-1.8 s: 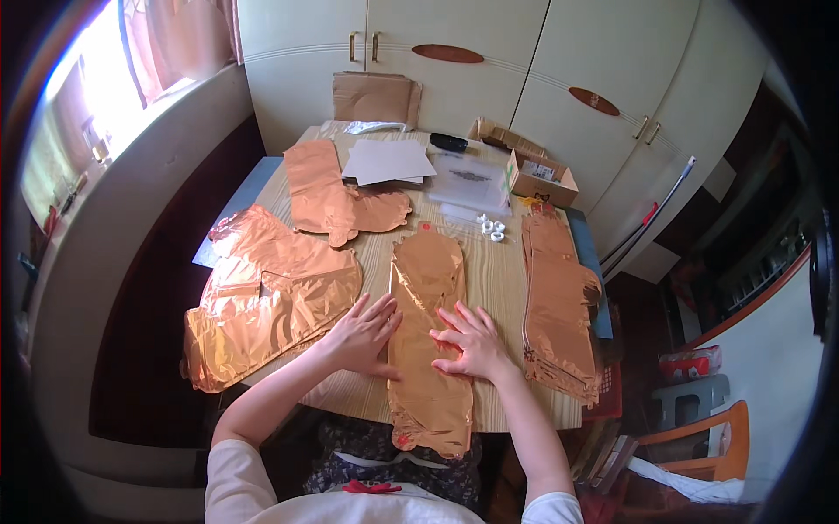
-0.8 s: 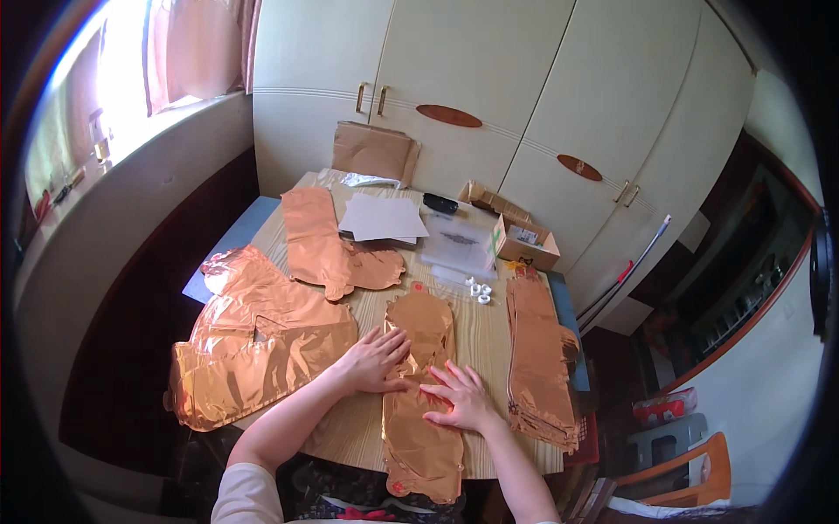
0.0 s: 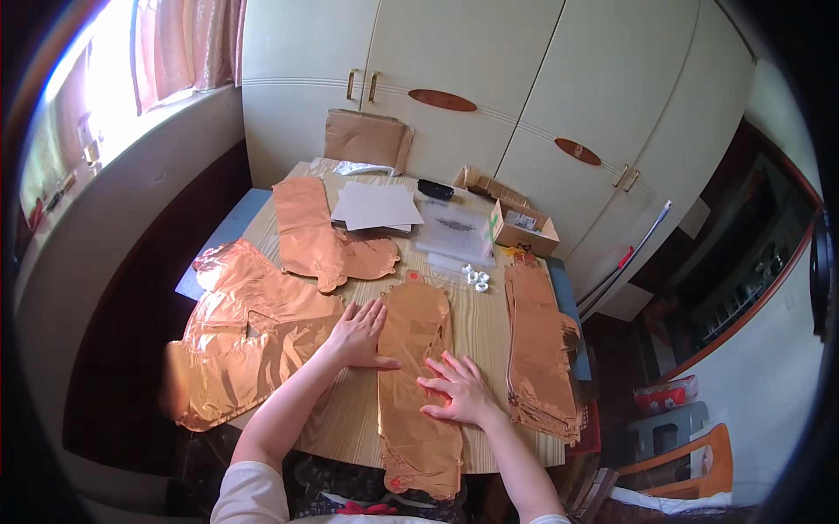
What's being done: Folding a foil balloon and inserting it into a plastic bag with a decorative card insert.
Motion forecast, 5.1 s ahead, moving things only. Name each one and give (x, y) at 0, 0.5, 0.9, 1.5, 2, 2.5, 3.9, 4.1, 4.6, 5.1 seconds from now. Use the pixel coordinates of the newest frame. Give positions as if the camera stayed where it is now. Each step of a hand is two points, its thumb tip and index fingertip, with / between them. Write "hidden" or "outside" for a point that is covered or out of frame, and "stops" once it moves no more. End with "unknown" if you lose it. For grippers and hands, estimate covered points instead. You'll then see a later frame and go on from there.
right hand: (424, 411)/(422, 380) (443, 312)/(450, 298) (441, 315)/(445, 301) (437, 315)/(441, 298) (459, 463)/(469, 425) (455, 487)/(451, 484) (389, 420)/(376, 400) (391, 436)/(374, 419) (393, 447)/(374, 432) (392, 448)/(373, 434)

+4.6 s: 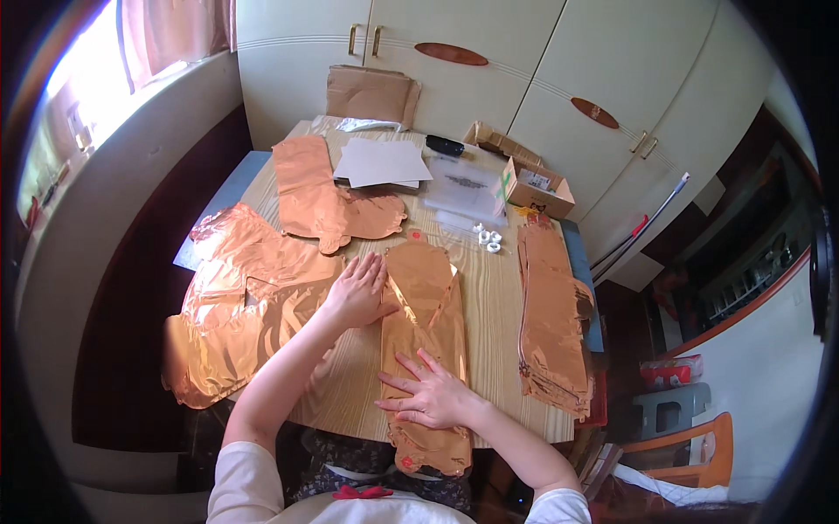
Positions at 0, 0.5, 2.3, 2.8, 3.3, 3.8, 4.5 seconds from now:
left hand: (397, 305)/(383, 263) (399, 331)/(387, 278) (415, 363)/(421, 311) (413, 369)/(421, 314) (414, 370)/(425, 318) (413, 370)/(426, 320) unknown
right hand: (397, 418)/(378, 403) (396, 420)/(377, 404) (440, 344)/(437, 324) (439, 351)/(434, 324) (438, 351)/(434, 324) (443, 339)/(438, 319) (449, 333)/(448, 266)

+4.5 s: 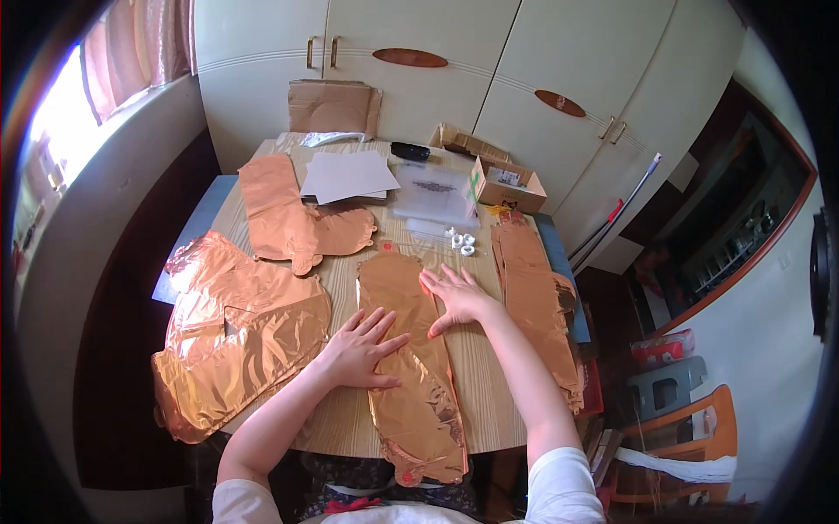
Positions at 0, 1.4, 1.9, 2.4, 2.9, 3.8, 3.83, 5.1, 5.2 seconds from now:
grey-white card insert: (350, 174) (350, 174) (350, 174) (350, 174) (350, 174) (350, 174) (350, 174) (367, 179) (390, 201)
right hand: (431, 341)/(423, 274) (423, 407)/(420, 378) (424, 407)/(418, 378) (461, 365)/(443, 352) (468, 388)/(444, 382) (476, 409)/(451, 402) (476, 409)/(451, 402) (471, 403)/(462, 390) (473, 403)/(465, 390)

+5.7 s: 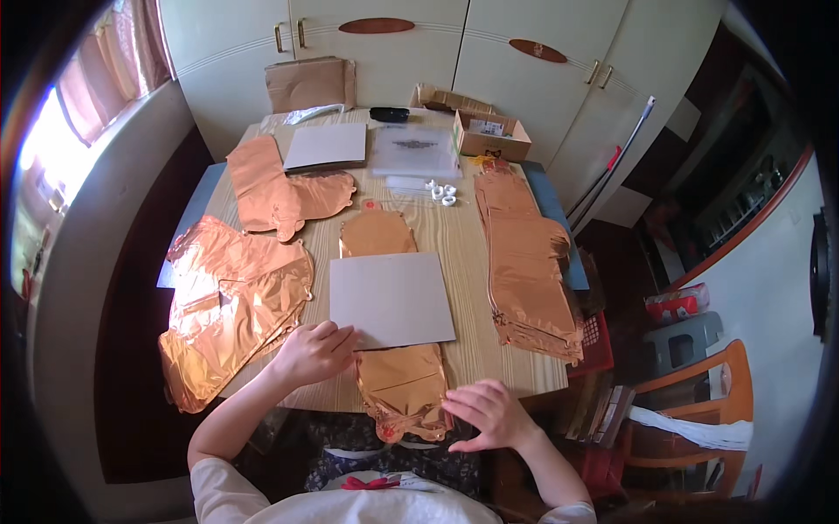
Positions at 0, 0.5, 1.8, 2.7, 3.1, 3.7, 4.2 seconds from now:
long rose-gold foil balloon: (392, 334) (395, 326) (395, 326) (398, 345) stops
grey-white card insert: (391, 300) (392, 299) (391, 302) (394, 322) stops
left hand: (346, 351)/(355, 332) (375, 344)/(383, 309) (368, 344)/(380, 314) (358, 368)/(380, 352) (361, 368)/(381, 350) (357, 440)/(368, 366) (358, 417)/(372, 367)
right hand: (451, 436)/(447, 402) (449, 415)/(446, 414) (452, 434)/(447, 379) (436, 404)/(421, 382) (455, 377)/(441, 351) (451, 415)/(439, 355) (454, 411)/(438, 359)

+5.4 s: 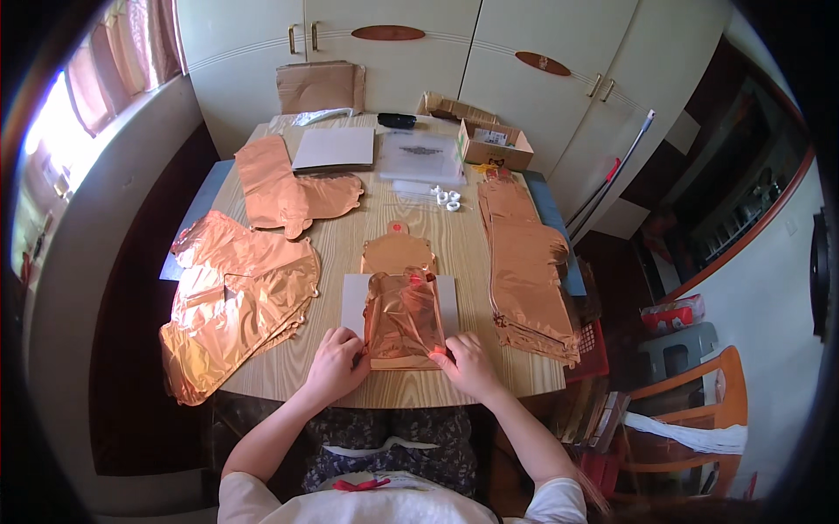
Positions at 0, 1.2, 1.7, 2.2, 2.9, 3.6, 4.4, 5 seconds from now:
left hand: (366, 357)/(361, 352) (365, 351)/(358, 348) (388, 369)/(376, 347) (412, 414)/(395, 349) unknown
right hand: (430, 355)/(447, 350) (429, 346)/(442, 317) (428, 347)/(427, 328) (427, 349)/(428, 326) (423, 291)/(424, 271) (397, 346)/(405, 311) unknown

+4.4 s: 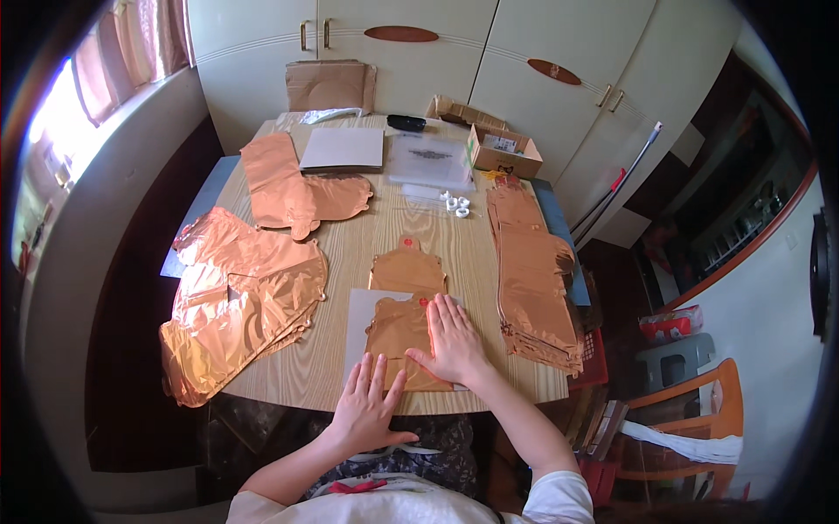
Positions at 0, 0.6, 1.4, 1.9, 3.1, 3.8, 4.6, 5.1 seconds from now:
grey-white card insert: (406, 339) (408, 340) (408, 340) (408, 340) (483, 237) (427, 262) (439, 242) (439, 242)

